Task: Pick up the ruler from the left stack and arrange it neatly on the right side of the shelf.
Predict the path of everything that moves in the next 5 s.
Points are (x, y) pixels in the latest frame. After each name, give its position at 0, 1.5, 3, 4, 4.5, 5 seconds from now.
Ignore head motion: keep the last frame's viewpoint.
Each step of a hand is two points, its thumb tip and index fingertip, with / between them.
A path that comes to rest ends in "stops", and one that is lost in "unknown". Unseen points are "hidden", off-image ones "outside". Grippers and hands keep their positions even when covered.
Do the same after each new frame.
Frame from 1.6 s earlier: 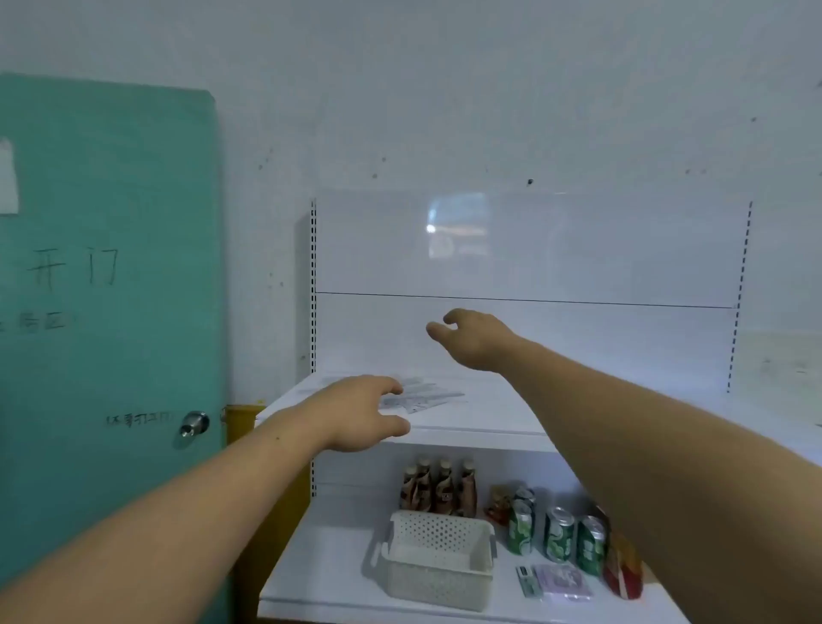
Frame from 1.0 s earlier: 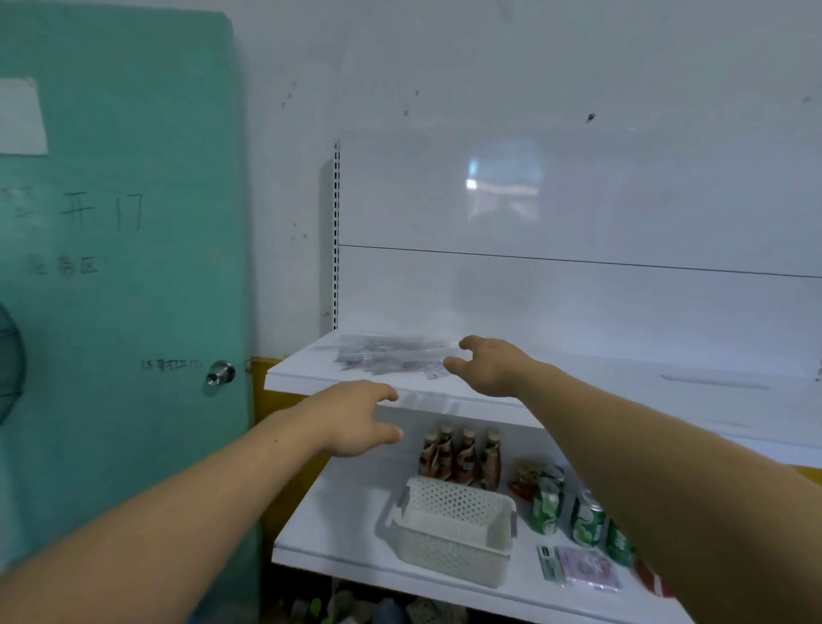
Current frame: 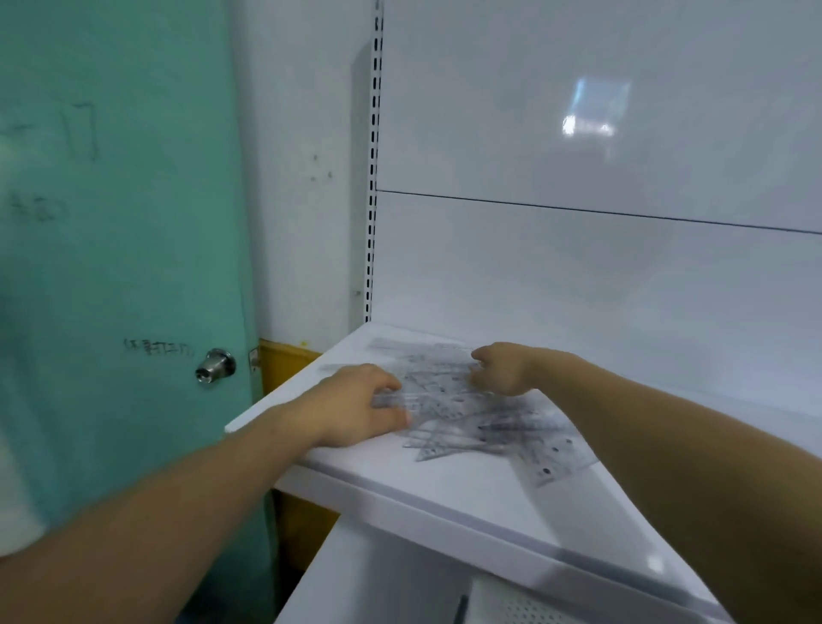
clear straight ruler: hidden (493, 329) outside outside outside hidden
clear straight ruler: hidden (446, 356) outside outside outside hidden
left hand: (417, 412)/(403, 380) (412, 364)/(401, 341) outside outside outside outside
right hand: (467, 368)/(476, 347) (537, 344)/(539, 329) outside outside outside outside

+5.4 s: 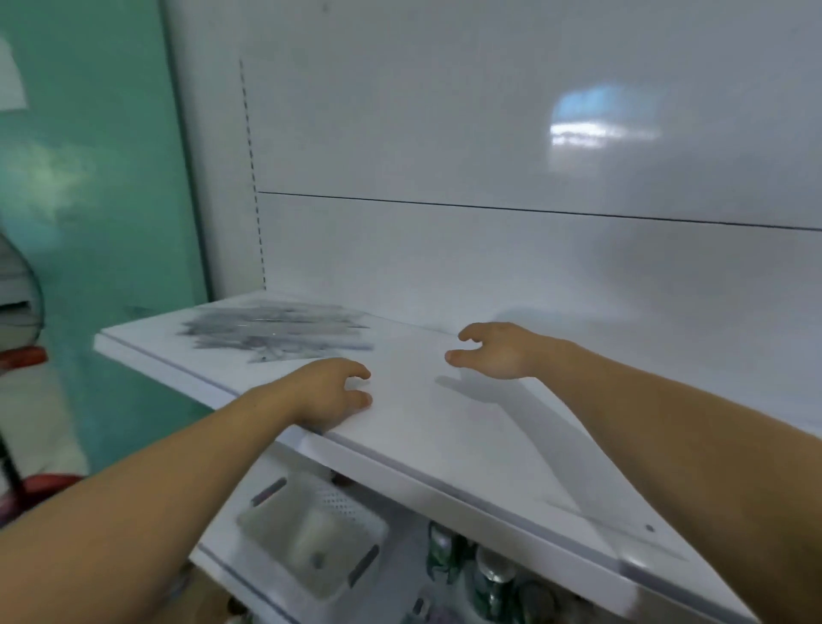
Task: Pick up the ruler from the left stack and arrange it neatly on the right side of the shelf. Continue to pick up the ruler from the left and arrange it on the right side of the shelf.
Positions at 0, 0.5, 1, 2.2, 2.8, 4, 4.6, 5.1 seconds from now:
clear straight ruler: hidden hidden hidden (303, 276) (426, 323) (757, 426) (767, 449) (745, 439)
clear straight ruler: hidden hidden hidden (254, 296) (352, 350) (692, 431) (737, 432) (731, 433)
left hand: (373, 392)/(372, 370) (208, 357)/(211, 340) (237, 311)/(237, 297) (233, 297)/(241, 283) (325, 337)/(345, 323) (625, 408)/(633, 398) (679, 414)/(672, 397) (668, 423)/(671, 403)
right hand: (443, 354)/(458, 335) (285, 330)/(307, 313) (287, 304)/(308, 295) (318, 289)/(332, 274) (444, 350)/(476, 332) outside outside outside/(809, 432)

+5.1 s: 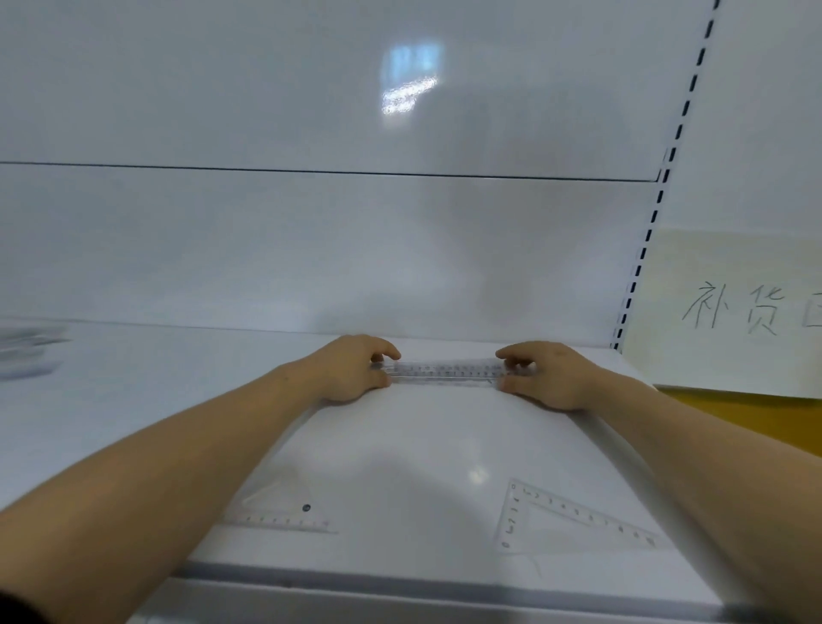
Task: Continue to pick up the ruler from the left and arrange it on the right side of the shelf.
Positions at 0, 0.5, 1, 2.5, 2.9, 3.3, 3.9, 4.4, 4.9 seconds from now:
clear straight ruler: (455, 372) (435, 371) hidden hidden hidden hidden hidden hidden hidden
clear straight ruler: (439, 371) (422, 370) hidden hidden hidden hidden hidden hidden hidden
clear straight ruler: hidden hidden hidden outside outside outside (174, 360) (441, 377) (417, 354)
clear straight ruler: hidden hidden hidden outside outside outside (57, 349) (362, 364) (366, 362)
left hand: (390, 375)/(398, 354) (328, 389)/(326, 355) outside outside outside outside outside/(5, 327) (293, 351)/(321, 339) (304, 351)/(323, 344)
right hand: (498, 379)/(497, 353) (422, 331)/(427, 308) outside/(41, 337) outside outside outside/(33, 338) (180, 391)/(234, 355) (481, 415)/(509, 381) (459, 365)/(462, 343)

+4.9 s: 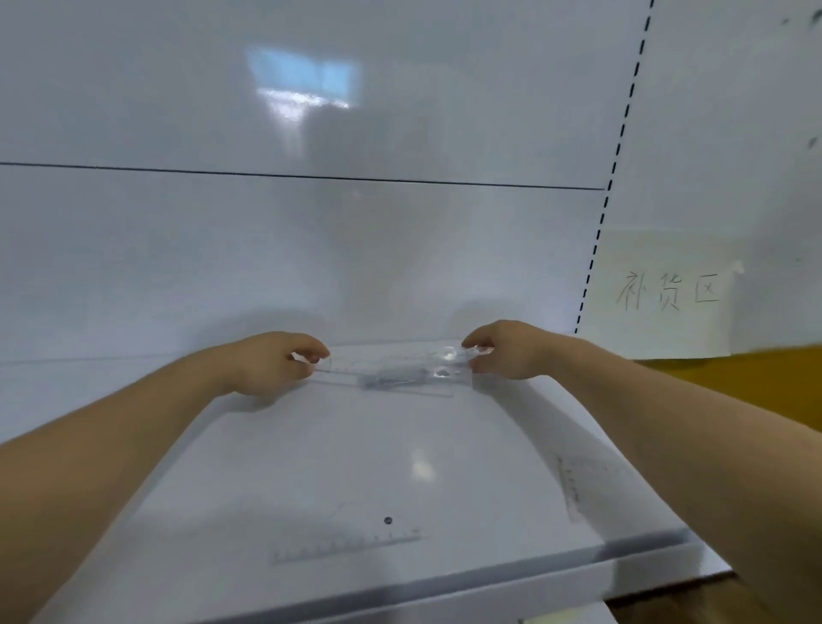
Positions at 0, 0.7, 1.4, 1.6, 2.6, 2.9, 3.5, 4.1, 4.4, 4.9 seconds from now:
clear straight ruler: (424, 355) (475, 366) hidden hidden hidden hidden hidden hidden hidden hidden
clear straight ruler: (376, 369) (445, 369) hidden hidden hidden hidden hidden hidden hidden hidden
clear straight ruler: hidden hidden hidden hidden hidden outside outside (104, 388) (381, 414) (433, 363)
clear straight ruler: hidden hidden hidden hidden hidden outside outside outside (265, 474) (402, 408)
left hand: (311, 366)/(328, 356) (393, 375)/(386, 353) (277, 415)/(262, 373) (69, 465)/(58, 417) outside outside outside outside (196, 474)/(224, 427) (359, 398)/(363, 382)
right hand: (470, 361)/(463, 341) (522, 381)/(520, 347) (361, 348)/(364, 319) (170, 370)/(192, 332) outside outside outside (115, 408)/(170, 369) (419, 446)/(441, 400) (467, 371)/(469, 348)

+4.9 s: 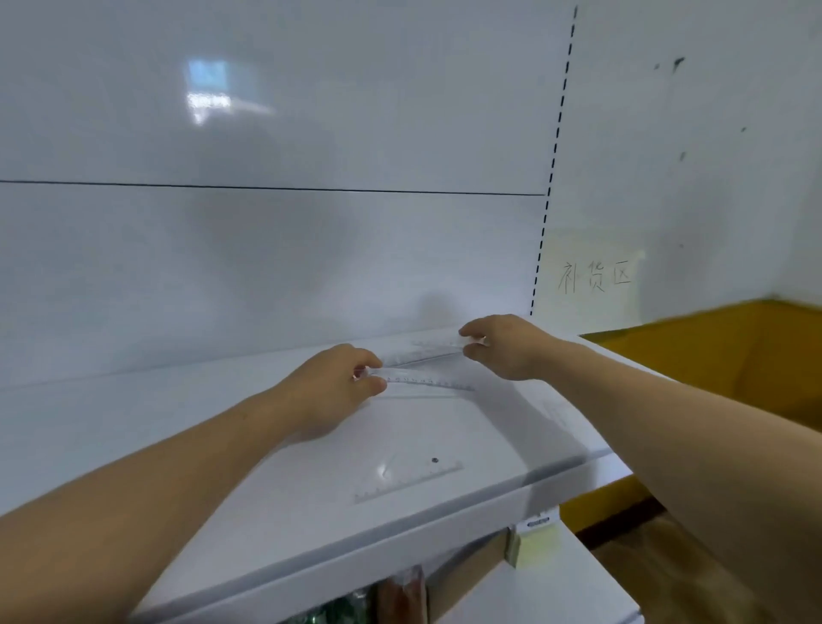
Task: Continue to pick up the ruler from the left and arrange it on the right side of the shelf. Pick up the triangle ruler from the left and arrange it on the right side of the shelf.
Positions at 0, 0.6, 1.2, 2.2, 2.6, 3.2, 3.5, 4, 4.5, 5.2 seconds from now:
clear straight ruler: (434, 342) (409, 353) (454, 343) hidden hidden hidden hidden hidden hidden hidden
clear straight ruler: (419, 380) (418, 368) (461, 350) hidden hidden hidden hidden hidden hidden hidden
left hand: (384, 375)/(380, 364) (383, 366)/(381, 354) (429, 355)/(416, 337) outside outside outside outside outside outside outside
right hand: (465, 344)/(461, 328) (444, 345)/(432, 331) (514, 353)/(507, 334) (64, 461)/(70, 406) outside outside outside outside outside outside

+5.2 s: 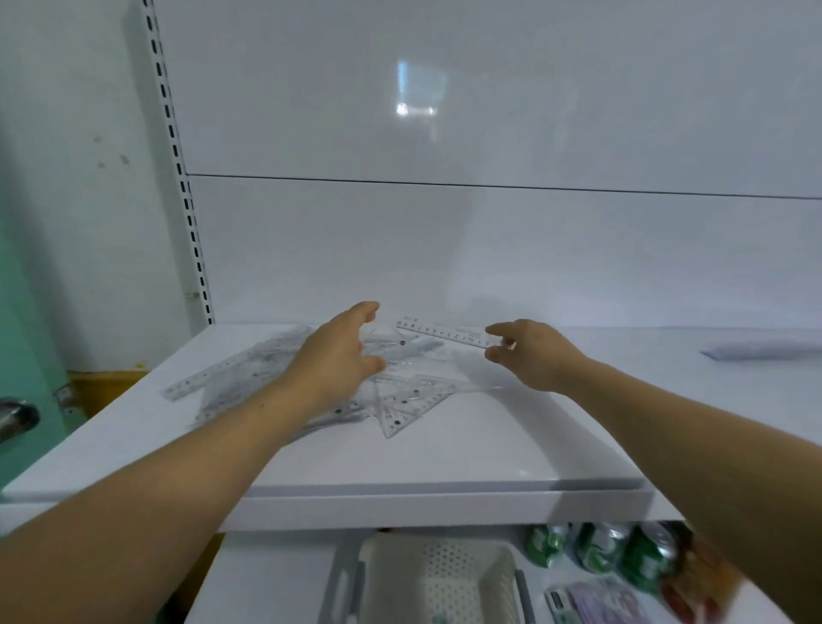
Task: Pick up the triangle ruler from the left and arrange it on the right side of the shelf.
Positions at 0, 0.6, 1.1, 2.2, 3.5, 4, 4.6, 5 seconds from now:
clear long triangle ruler: (450, 337) (748, 359) outside outside hidden hidden hidden hidden
clear isosceles triangle ruler: (390, 342) (703, 364) (814, 375) (821, 431) hidden hidden hidden hidden
clear triangle ruler: hidden hidden hidden hidden hidden hidden (285, 351) (311, 333)
clear triangle ruler: hidden hidden hidden hidden hidden hidden (338, 344) (383, 329)
left hand: (383, 358)/(377, 299) (685, 379)/(677, 330) (801, 388)/(777, 352) outside/(782, 402) (414, 482)/(363, 445) (295, 390)/(260, 361) (258, 358)/(251, 320) (290, 348)/(282, 304)
right hand: (487, 346)/(487, 326) (802, 373)/(791, 346) outside outside/(806, 364) (502, 418)/(473, 378) (354, 354)/(355, 333) (356, 340)/(361, 312) (409, 345)/(413, 315)

